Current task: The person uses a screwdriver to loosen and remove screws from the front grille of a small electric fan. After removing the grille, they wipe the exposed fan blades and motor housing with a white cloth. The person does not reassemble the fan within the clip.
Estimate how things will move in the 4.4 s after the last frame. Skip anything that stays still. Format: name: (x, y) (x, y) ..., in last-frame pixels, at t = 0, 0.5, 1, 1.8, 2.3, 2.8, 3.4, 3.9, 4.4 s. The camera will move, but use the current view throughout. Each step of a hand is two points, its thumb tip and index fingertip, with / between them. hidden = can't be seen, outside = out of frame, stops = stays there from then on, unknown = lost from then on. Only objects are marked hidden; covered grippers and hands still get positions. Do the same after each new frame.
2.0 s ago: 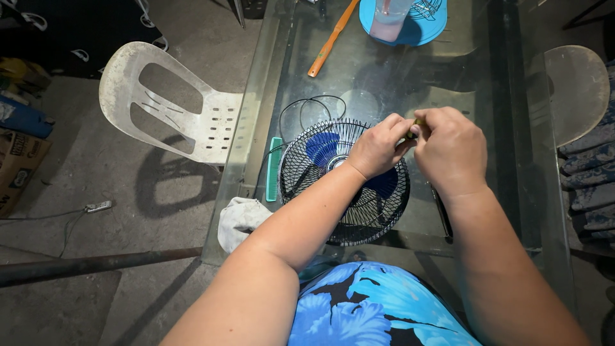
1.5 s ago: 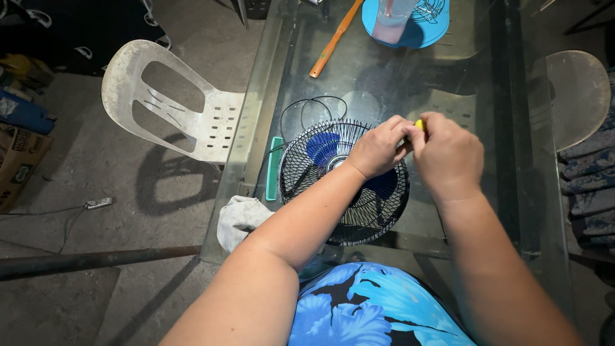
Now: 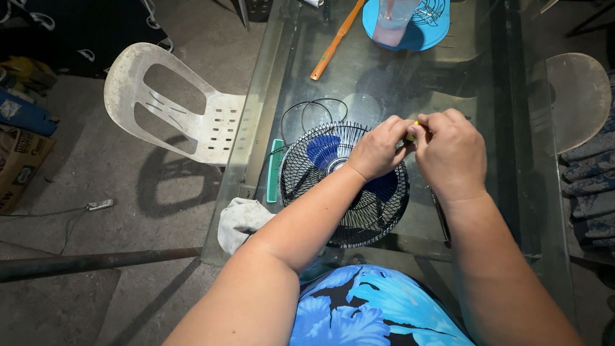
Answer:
yellow-handled screwdriver: (413, 128) (416, 127) (415, 126) (416, 122) (418, 128) (421, 129) (423, 129) (431, 164) (432, 172)
left hand: (410, 146)/(412, 127) (411, 149)/(414, 131) (411, 147)/(413, 130) (413, 149)/(414, 129) (413, 142)/(410, 132) (413, 146)/(413, 135) (412, 147)/(412, 136) (415, 168)/(391, 151) (403, 148)/(397, 145)
right hand: (414, 126)/(421, 121) (418, 128)/(422, 122) (417, 125)/(421, 121) (414, 121)/(422, 121) (413, 131)/(415, 120) (416, 129)/(417, 122) (413, 129)/(419, 121) (432, 167)/(443, 165) (432, 181)/(445, 176)

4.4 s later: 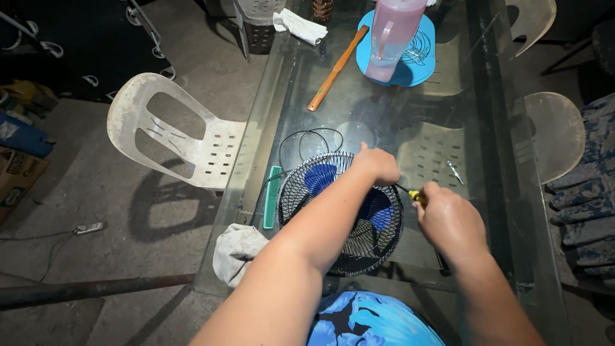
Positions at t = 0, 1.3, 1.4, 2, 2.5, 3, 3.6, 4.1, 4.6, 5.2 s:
small black fan with blue blades: (340, 212) (351, 203) (352, 205) (357, 205) (356, 204) (357, 203) (358, 203) (358, 202) (359, 198) (364, 201)
yellow-handled screwdriver: (416, 195) (426, 222) (424, 225) (431, 241) (422, 235) (422, 234) (422, 233) (421, 236) stops
left hand: (389, 172)/(384, 170) (388, 190)/(388, 174) (385, 208)/(393, 174) (385, 215)/(400, 176) (387, 225)/(404, 181) (397, 228)/(414, 194) (401, 226)/(408, 188) (408, 222)/(414, 192) (409, 215)/(415, 192) (416, 207)/(419, 196)
right hand: (416, 204)/(429, 199) (428, 233)/(433, 217) (422, 235)/(432, 219) (431, 247)/(436, 232) (420, 248)/(425, 230) (419, 250)/(424, 233) (417, 250)/(425, 232) (413, 243)/(422, 230) (420, 234)/(421, 220) (419, 242)/(423, 238)

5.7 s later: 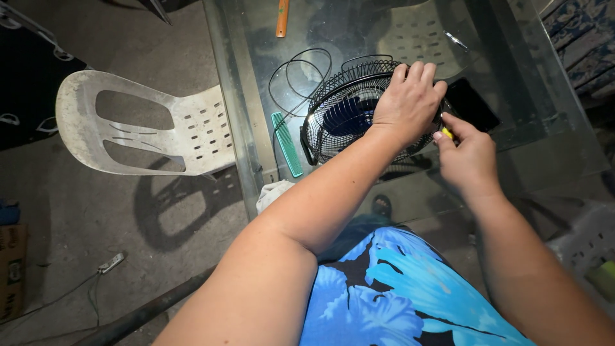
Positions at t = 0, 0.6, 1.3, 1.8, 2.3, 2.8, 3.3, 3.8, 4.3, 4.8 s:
small black fan with blue blades: (370, 115) (370, 120) (386, 123) (385, 135) (383, 140) (374, 110) (383, 107) (389, 98) (382, 109) (377, 126)
yellow-handled screwdriver: (447, 133) (456, 129) (467, 118) (413, 113) (411, 121) stops
left hand: (431, 112)/(430, 91) (409, 130)/(433, 79) (346, 166)/(313, 119) (360, 175)/(323, 127) (381, 171)/(318, 169) (359, 149)/(318, 127) (338, 129)/(317, 91) (359, 178)/(358, 163) (337, 198)/(331, 194) (366, 166)/(347, 89)
right hand: (436, 134)/(445, 116) (462, 160)/(464, 130) (462, 126)/(468, 113) (410, 122)/(413, 106) (371, 103)/(384, 91) (399, 60)/(407, 75) (427, 89)/(414, 96) (433, 76)/(420, 72) (416, 107)/(405, 110) (416, 117)/(413, 75)

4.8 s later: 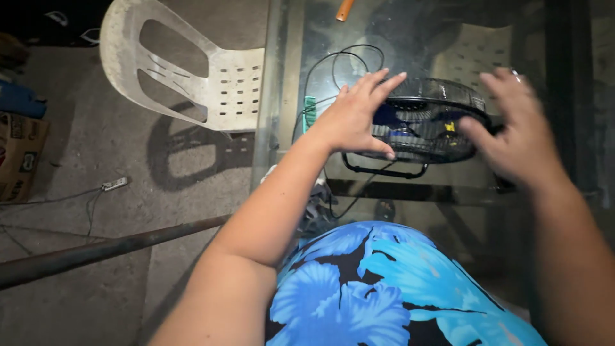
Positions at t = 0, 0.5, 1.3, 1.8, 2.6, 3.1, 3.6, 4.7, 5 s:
small black fan with blue blades: (418, 123) (413, 123) (399, 137) (405, 128) (412, 131) (408, 138) (404, 145) (452, 145) (452, 145)
white cloth: (315, 205) (315, 205) (315, 205) (315, 205) (315, 205) (315, 205) (315, 205) (451, 212) (498, 254)
left hand: (392, 160)/(402, 75) (389, 140)/(397, 65) (329, 122)/(325, 106) (356, 170)/(359, 171) (351, 171)/(345, 165) (358, 179)/(351, 169) (353, 174)/(351, 169) (440, 204)/(432, 167) (447, 179)/(429, 154)
right hand: (462, 126)/(476, 82) (454, 88)/(450, 74) (415, 105)/(429, 69) (398, 99)/(417, 75) (400, 79)/(411, 75) (397, 84)/(402, 98) (398, 85)/(407, 91) (445, 216)/(466, 184) (556, 281)/(560, 267)

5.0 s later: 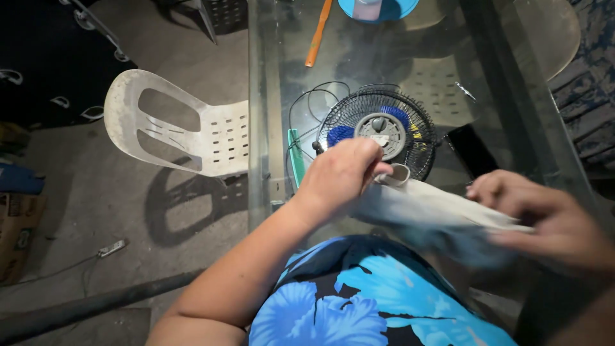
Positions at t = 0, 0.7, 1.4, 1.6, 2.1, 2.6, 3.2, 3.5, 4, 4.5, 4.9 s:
small black fan with blue blades: (377, 135) (377, 135) (377, 135) (377, 135) (348, 148) (351, 147) (353, 148) (357, 147) stops
white cloth: (432, 216) (437, 169) (399, 178) (408, 180) (395, 181) (399, 181) (389, 194) (393, 199) (397, 195) (407, 192) (399, 192)
left hand: (393, 172)/(376, 156) (431, 164)/(433, 149) (400, 132)/(393, 144) (405, 132)/(398, 139) (362, 115)/(360, 90) (360, 121)/(358, 99) stops
right hand: (493, 239)/(497, 229) (460, 154)/(451, 150) (422, 174)/(414, 169) (455, 168)/(437, 178) (390, 127)/(390, 119) (396, 153)/(384, 141) (385, 150)/(382, 144) (402, 168)/(389, 156) (398, 149)/(395, 136) (408, 149)/(394, 141) (398, 156)/(392, 149)

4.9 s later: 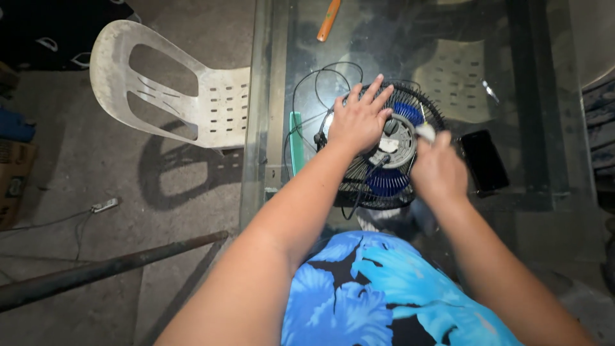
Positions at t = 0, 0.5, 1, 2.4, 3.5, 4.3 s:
small black fan with blue blades: (384, 144) (388, 146) (391, 143) (405, 165) (395, 143) (389, 144)
white cloth: (421, 197) (414, 198) (409, 199) (382, 173) (335, 130) (333, 133)
left hand: (388, 113)/(390, 88) (392, 111)/(393, 85) (394, 110)/(395, 85) (326, 209)/(340, 192) (372, 147)/(369, 142) (341, 161)/(340, 159)
right hand: (424, 157)/(417, 148) (427, 163)/(424, 157) (423, 177)/(422, 171) (458, 101)/(444, 85) (374, 173)/(398, 112) (371, 171)/(400, 108)

